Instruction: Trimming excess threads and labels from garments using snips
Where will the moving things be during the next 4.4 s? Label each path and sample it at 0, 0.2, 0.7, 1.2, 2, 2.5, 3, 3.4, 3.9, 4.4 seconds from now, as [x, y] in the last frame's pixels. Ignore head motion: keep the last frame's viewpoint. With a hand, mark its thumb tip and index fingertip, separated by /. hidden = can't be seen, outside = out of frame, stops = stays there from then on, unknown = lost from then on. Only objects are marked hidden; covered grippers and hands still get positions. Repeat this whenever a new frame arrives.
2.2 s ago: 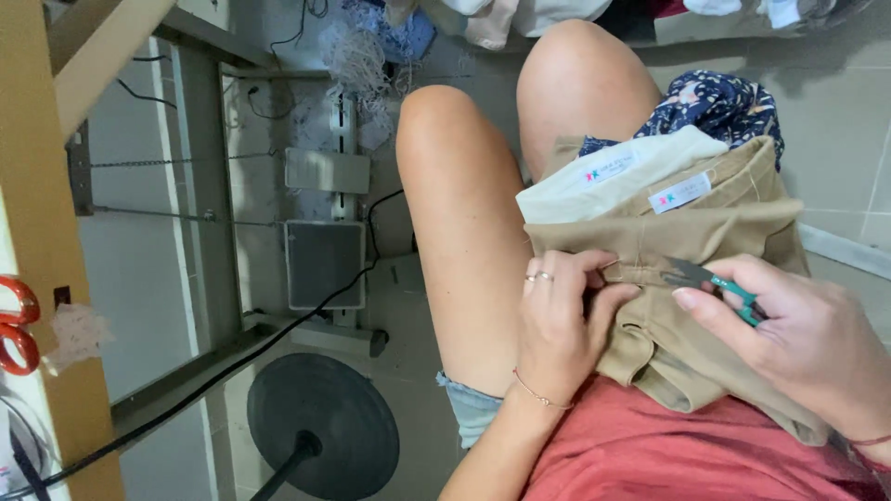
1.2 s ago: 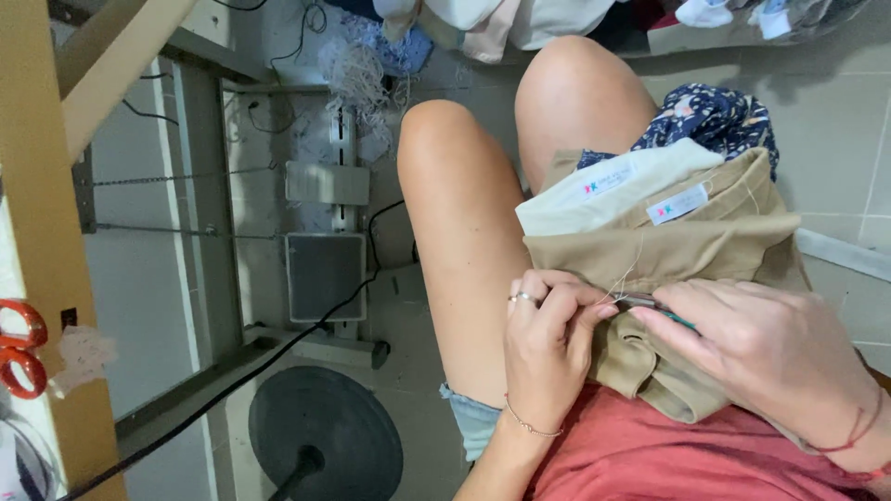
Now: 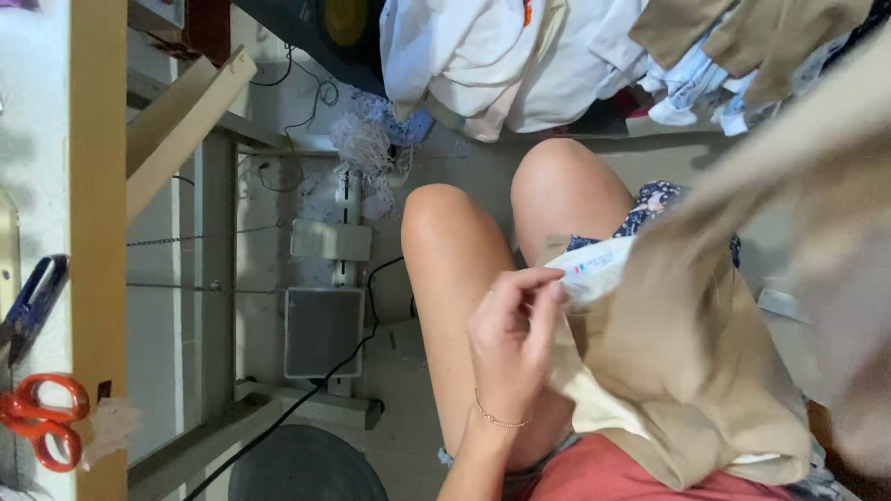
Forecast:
green thread snips: [713, 360] [722, 348] [742, 319] [772, 322] [689, 287] [730, 285] [684, 296] [680, 293] [726, 274] [667, 309]
khaki baby pants: [689, 260] [709, 210] [762, 81] stops
khaki baby pants: [703, 383] [703, 383] [705, 371] [720, 365] [691, 362] stops
left hand: [550, 285]/[557, 279] [605, 278]/[595, 277] [630, 333]/[591, 313] [676, 261]/[647, 262] [652, 250]/[635, 249] [642, 291]/[622, 271] [621, 270]/[608, 279] [631, 274]/[615, 282] [644, 272]/[619, 266] [609, 271]/[611, 279]

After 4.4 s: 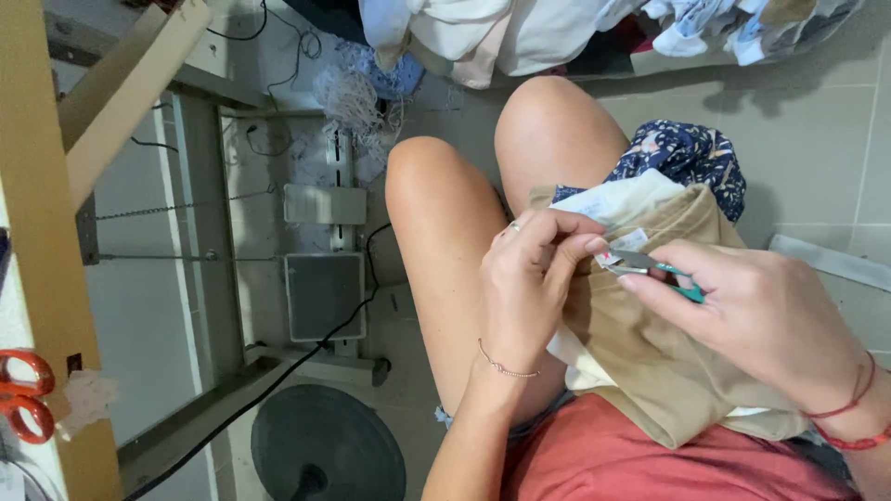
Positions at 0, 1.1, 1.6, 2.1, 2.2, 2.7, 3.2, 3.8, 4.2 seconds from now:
green thread snips: [660, 273] [763, 200] [806, 185] [653, 252] [656, 249] [656, 249] [641, 255] [766, 193] [751, 302]
khaki baby pants: [668, 334] [668, 324] [662, 317] [658, 340] [655, 337] [651, 341] [655, 341] [664, 324] [665, 322]
left hand: [593, 234]/[595, 243] [564, 253]/[555, 257] [553, 238]/[551, 257] [595, 289]/[584, 288] [588, 285]/[586, 281] [582, 282]/[587, 280] [577, 280]/[590, 269] [614, 234]/[601, 230] [615, 296]/[613, 285]
right hand: [637, 289]/[662, 282] [683, 228]/[715, 196] [784, 210]/[789, 193] [619, 270]/[679, 257] [620, 263]/[672, 251] [617, 259]/[679, 246] [612, 267]/[671, 253] [700, 236]/[710, 192] [711, 305]/[702, 277]

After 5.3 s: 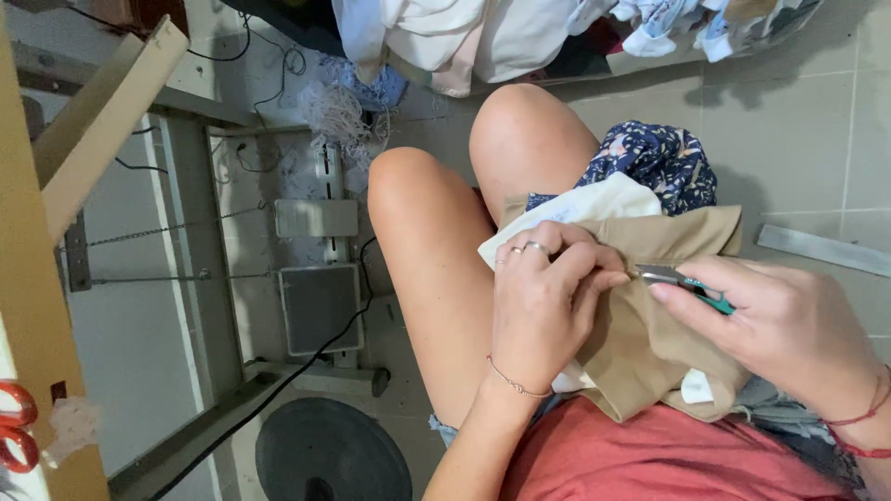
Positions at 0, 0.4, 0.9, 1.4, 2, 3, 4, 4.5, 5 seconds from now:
green thread snips: [689, 287] [697, 279] [671, 251] [638, 273] [714, 247] [774, 225] [857, 229] hidden hidden
khaki baby pants: [654, 315] [653, 315] [629, 320] [623, 322] [628, 313] [645, 320] [659, 309] [713, 104] outside
cream baby garment: [592, 206] [592, 206] [592, 206] [592, 206] [592, 206] [592, 206] [592, 206] [592, 206] [611, 273]
left hand: [621, 266]/[612, 267] [594, 255]/[597, 264] [581, 261]/[571, 265] [550, 257]/[557, 265] [446, 253]/[460, 264] [576, 243]/[603, 231] [591, 230]/[600, 219] [572, 223]/[568, 213] [536, 232]/[516, 225]
right hand: [670, 295]/[676, 279] [670, 285]/[677, 274] [649, 266]/[666, 255] [620, 275]/[655, 281] [665, 256]/[711, 277] [665, 254]/[756, 237] [746, 224]/[835, 231] unknown

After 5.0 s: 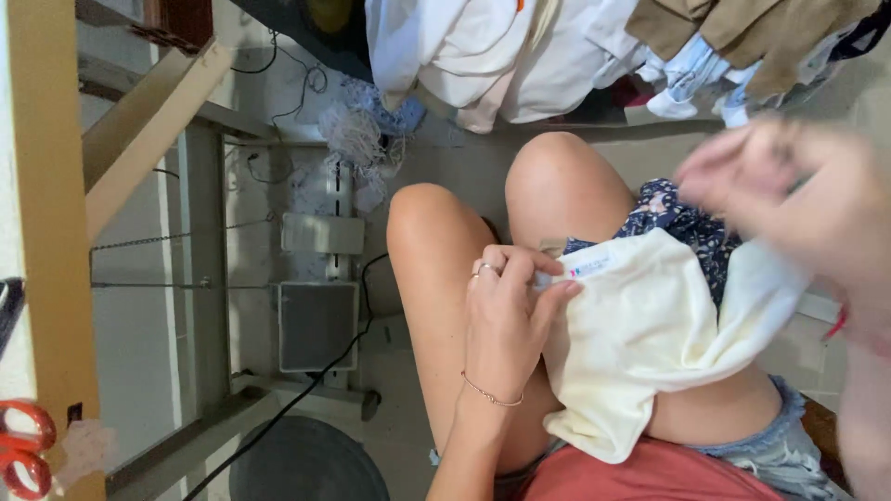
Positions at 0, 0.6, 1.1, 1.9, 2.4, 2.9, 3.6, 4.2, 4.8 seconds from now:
green thread snips: hidden [759, 318] [753, 357] [774, 294] [786, 257] [826, 275] [876, 298] [684, 269] [635, 240]
cream baby garment: [640, 327] [628, 353] [622, 357] [690, 438] [721, 431] stops
navy floral garment: [685, 225] [685, 225] [685, 225] [685, 225] [653, 304] [605, 360] [616, 340] [615, 358] [601, 359]
left hand: [571, 281]/[552, 274] [599, 342]/[575, 339] [564, 333]/[546, 295] [614, 476]/[610, 463] [596, 350]/[556, 338] [462, 469]/[441, 467] [541, 305]/[533, 290] [620, 245]/[601, 218] [569, 220]/[583, 229]

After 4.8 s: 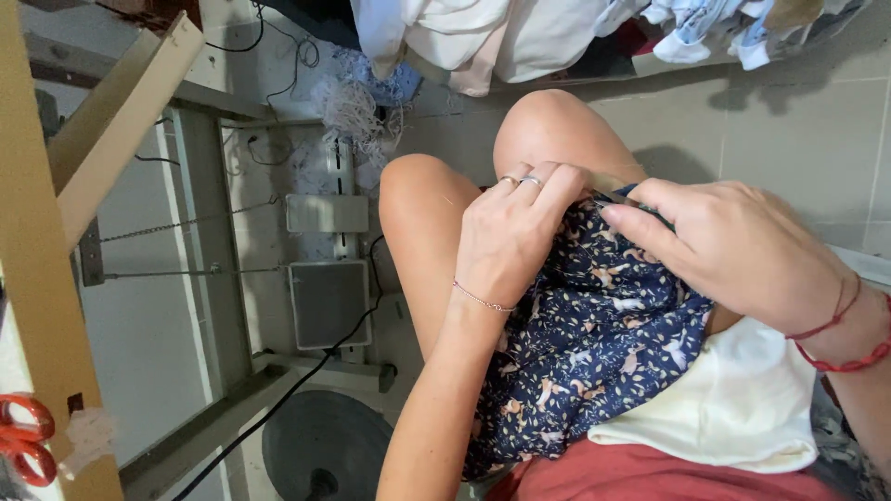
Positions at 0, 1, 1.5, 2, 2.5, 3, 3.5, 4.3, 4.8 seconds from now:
green thread snips: [629, 203] [655, 202] [627, 201] [603, 199] [592, 203] [595, 205] [612, 205] [594, 201] [721, 163]
navy floral garment: [592, 334] [584, 323] [588, 328] [575, 325] [574, 327] [575, 327] [571, 328] [567, 330] [584, 320]
left hand: [554, 185]/[567, 194] [505, 184]/[516, 184] [546, 202]/[537, 189] [527, 191]/[530, 186] [527, 186]/[532, 189] [547, 204]/[542, 197] [522, 183]/[521, 200] [500, 179]/[504, 186] [454, 192]/[442, 166]
right hand: [616, 223]/[654, 228] [625, 217]/[675, 232] unknown

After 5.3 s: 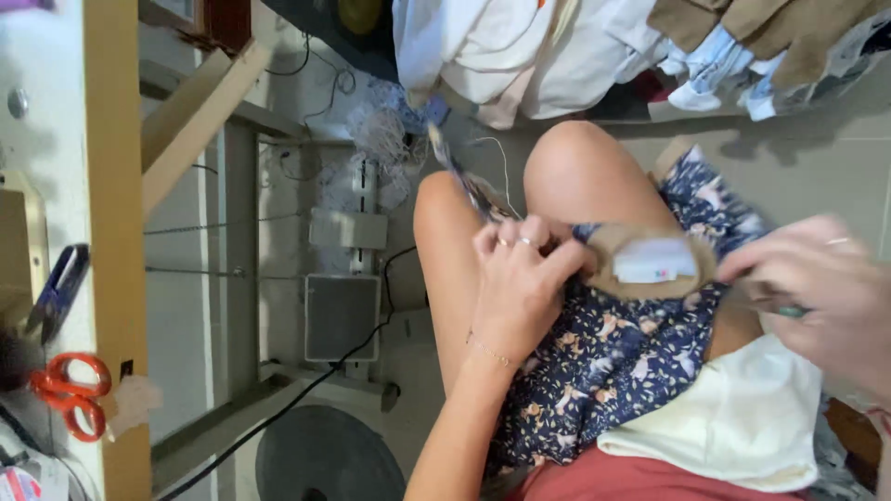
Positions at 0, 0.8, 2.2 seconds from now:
green thread snips: [780, 306] [707, 294] [642, 299]
navy floral garment: [613, 341] [646, 332] [613, 336]
left hand: [556, 257]/[584, 265] [653, 274]/[625, 278] [581, 272]/[580, 280]
right hand: [755, 296]/[769, 313] [690, 311]/[706, 287] [628, 307]/[659, 300]

